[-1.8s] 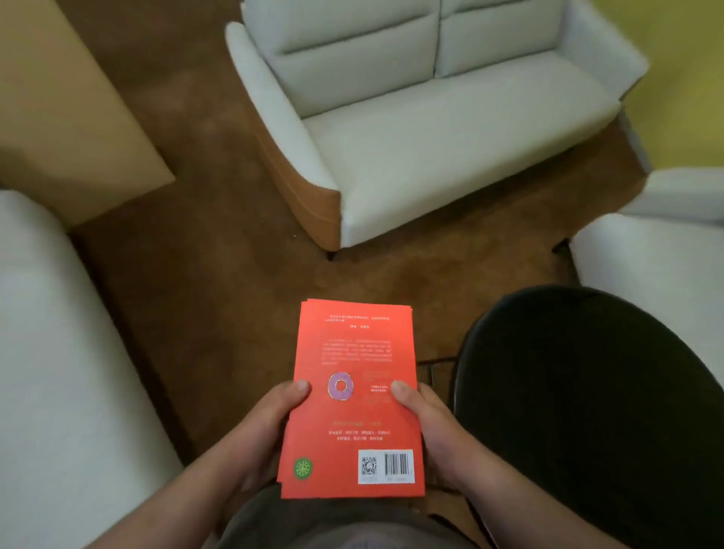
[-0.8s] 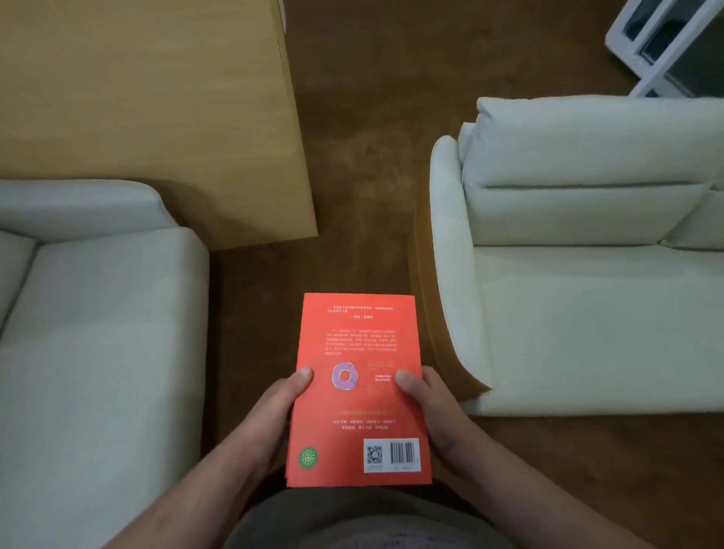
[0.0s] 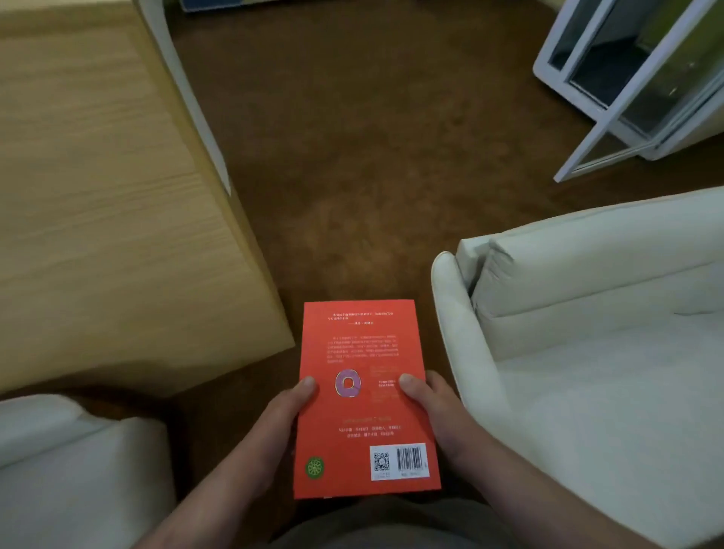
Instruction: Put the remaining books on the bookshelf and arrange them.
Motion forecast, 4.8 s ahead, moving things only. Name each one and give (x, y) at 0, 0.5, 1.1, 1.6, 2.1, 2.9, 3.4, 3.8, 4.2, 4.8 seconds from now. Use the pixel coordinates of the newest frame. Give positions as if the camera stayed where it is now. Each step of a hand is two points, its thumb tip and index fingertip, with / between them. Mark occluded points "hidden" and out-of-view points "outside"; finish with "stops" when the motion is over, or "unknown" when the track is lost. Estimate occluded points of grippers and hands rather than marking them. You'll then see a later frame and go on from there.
stack of books with red cover: (364, 396) (398, 221) (392, 115) (354, 59) (313, 17) (195, 26) (125, 50) (97, 68) (52, 74) outside
left hand: (326, 385)/(344, 391) (369, 194)/(378, 220) (376, 88)/(378, 127) (336, 31)/(341, 76) outside/(309, 24) (182, 23)/(193, 32) (118, 44)/(134, 61) (99, 63)/(109, 74) (46, 58)/(57, 78) unknown
right hand: (395, 383)/(397, 375) (423, 206)/(419, 227) (410, 99)/(412, 127) (366, 42)/(370, 73) (320, 1)/(321, 32) (188, 5)/(197, 38) (106, 35)/(115, 61) (70, 50)/(87, 91) (19, 60)/(37, 104) outside

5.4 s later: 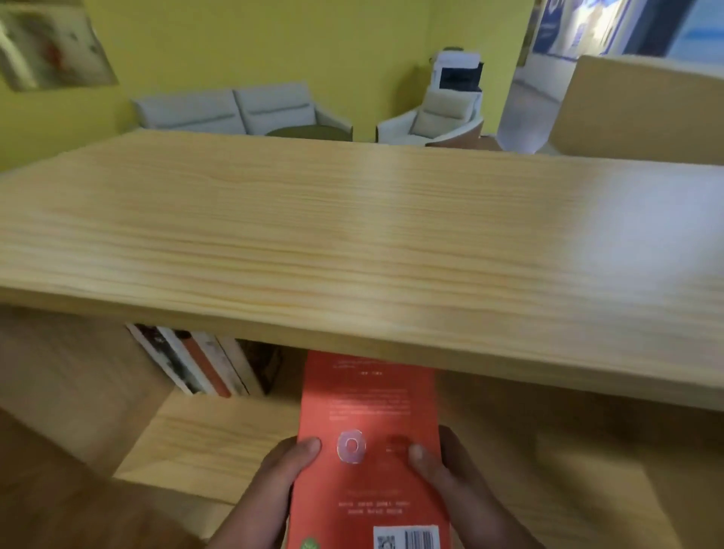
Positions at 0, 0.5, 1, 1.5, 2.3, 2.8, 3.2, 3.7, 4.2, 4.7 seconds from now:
stack of books with red cover: (369, 451) (324, 416) (320, 437) (283, 403) (262, 403) (267, 393) (268, 392) (269, 388) stops
red cartoon-cover book: hidden hidden hidden hidden (305, 373) (313, 353) (313, 355) (317, 347) stops
pale blue book with black stripe: hidden hidden hidden (266, 415) (259, 417) (267, 407) (268, 404) (275, 397) stops
white and blue book: hidden hidden hidden (233, 417) (219, 436) (228, 424) (233, 428) (241, 417) stops
left hand: (322, 516)/(331, 487) (302, 424)/(294, 371) (316, 443)/(287, 388) (311, 392)/(237, 366) (292, 413)/(231, 377) (298, 417)/(261, 364) (264, 392)/(251, 358) (261, 408)/(252, 357) (243, 391)/(234, 350) (243, 393)/(227, 351)
right hand: (403, 468)/(400, 437) (353, 437)/(358, 361) (348, 390)/(347, 374) (336, 403)/(329, 392) (289, 423)/(321, 338) (289, 412)/(322, 331) (282, 420)/(315, 333) (287, 408)/(326, 330) (296, 398)/(322, 330) (297, 401)/(321, 333)

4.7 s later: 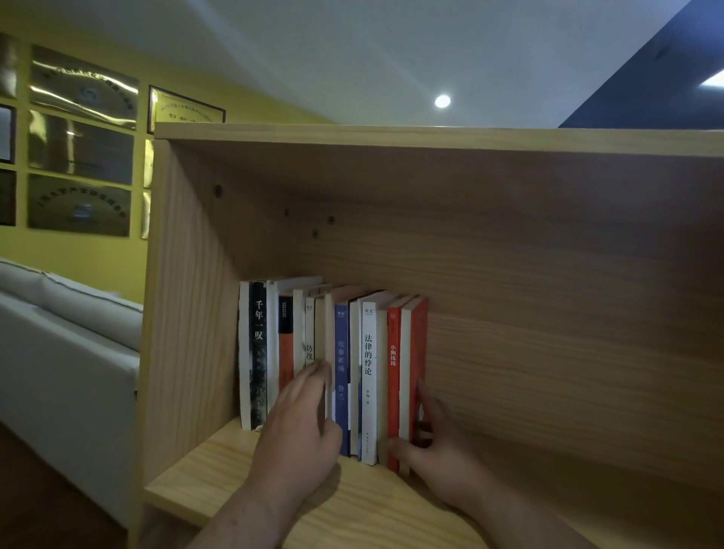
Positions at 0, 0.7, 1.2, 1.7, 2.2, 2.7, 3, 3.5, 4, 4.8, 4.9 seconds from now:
red cartoon-cover book: (412, 380) (420, 382) (521, 386) (452, 383) (419, 395) (412, 385) (420, 383) (425, 383) (406, 383) stops
pale blue book with black stripe: (382, 383) (382, 383) (382, 383) (382, 383) (382, 383) (382, 383) (382, 383) (394, 392) (392, 398) (323, 424) (306, 429)
left hand: (327, 410)/(326, 352) (347, 425)/(366, 385) (477, 407)/(466, 380) (436, 391)/(434, 385) (398, 433)/(380, 357) (377, 431)/(365, 356) (385, 398)/(371, 334) (400, 333)/(395, 305) (382, 314)/(384, 284) (302, 413)/(299, 391) (278, 421)/(277, 398)
right hand: (383, 441)/(412, 369) (384, 442)/(406, 373) (544, 428)/(500, 394) (445, 426)/(456, 393) (400, 462)/(424, 377) (384, 442)/(412, 363) (382, 442)/(419, 360) (386, 449)/(423, 358) (396, 451)/(422, 359) (387, 427)/(412, 363) (379, 428)/(407, 361)

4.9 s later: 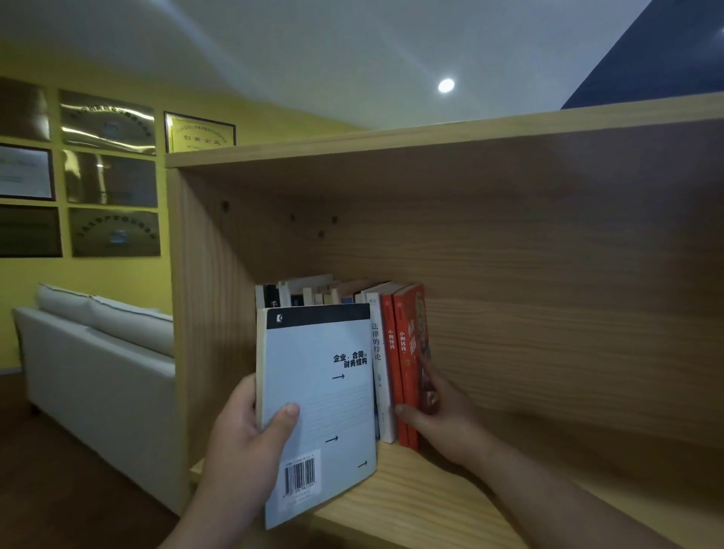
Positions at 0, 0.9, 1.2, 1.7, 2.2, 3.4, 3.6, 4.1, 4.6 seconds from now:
pale blue book with black stripe: (318, 408) (531, 408) (484, 387) (416, 380) (418, 369) (407, 367) stops
white and blue book: (379, 340) (379, 340) (379, 340) (379, 340) (379, 340) (378, 369) (376, 365) (368, 371) (355, 384)
left hand: (295, 404)/(292, 383) (385, 415)/(368, 357) (378, 419)/(367, 361) (375, 415)/(361, 356) (373, 407)/(362, 350) (375, 306)/(366, 289) (366, 302)/(363, 285) (348, 297)/(334, 265) (348, 375)/(340, 350)
right hand: (391, 407)/(415, 345) (548, 430)/(540, 406) (490, 407)/(484, 394) (399, 420)/(424, 355) (400, 408)/(426, 351) stops

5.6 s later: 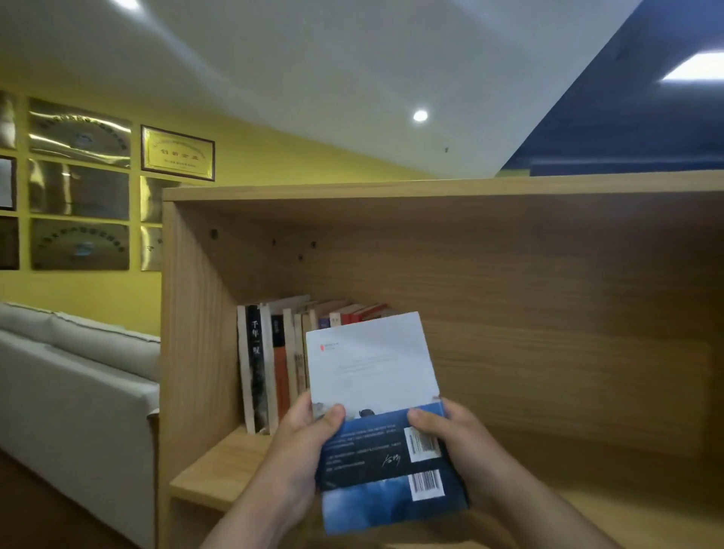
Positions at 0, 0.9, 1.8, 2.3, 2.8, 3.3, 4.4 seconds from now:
white and blue book: (381, 421) (390, 392) (386, 379) stops
pink book and dark book pair: (321, 382) (321, 382) (321, 382) (316, 381) (317, 382) (315, 385) (295, 396)
left hand: (344, 407)/(349, 390) (350, 455)/(342, 450) (328, 410)/(329, 384) (322, 331)/(316, 313) (324, 337)/(310, 310) (306, 343)/(298, 315) (302, 401)/(279, 397)
right hand: (407, 420)/(401, 422) (369, 416)/(388, 364) (366, 420)/(392, 360) (367, 423)/(392, 360) (368, 422)/(392, 359) (370, 419)/(392, 359) (366, 425)/(394, 360)

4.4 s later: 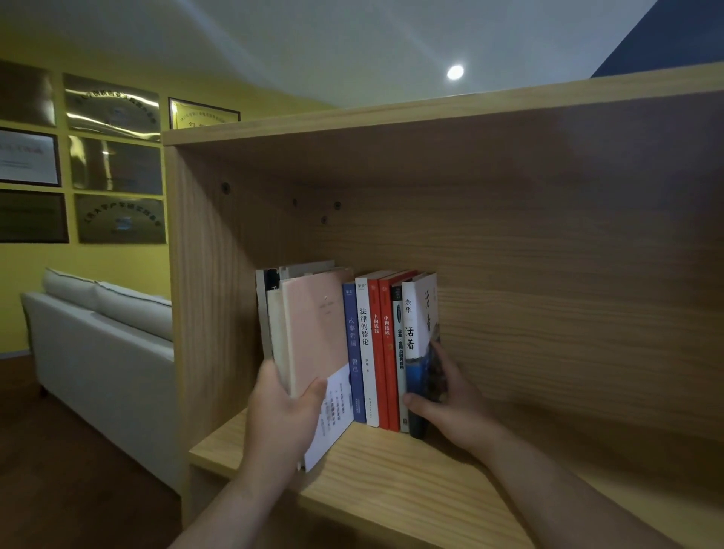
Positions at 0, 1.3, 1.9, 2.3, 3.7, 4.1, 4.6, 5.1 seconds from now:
pink book and dark book pair: (313, 368) (429, 394) (453, 349) (417, 365) (415, 350) stops
white leaf-pattern book: (306, 339) (306, 339) (306, 339) (306, 339) (306, 339) (306, 339) (319, 348) (314, 353)
left hand: (324, 373)/(299, 368) (388, 395)/(390, 387) (376, 450)/(360, 423) (375, 451)/(358, 424) (370, 449)/(354, 429) (329, 329)/(312, 285) (329, 292)/(312, 261) (301, 292)/(299, 267)
right hand: (396, 401)/(428, 332) (462, 413)/(464, 418) (465, 380)/(474, 385) (399, 403)/(427, 351) (382, 422)/(419, 342) (390, 411)/(417, 344) (391, 409)/(423, 343) (397, 406)/(425, 344)

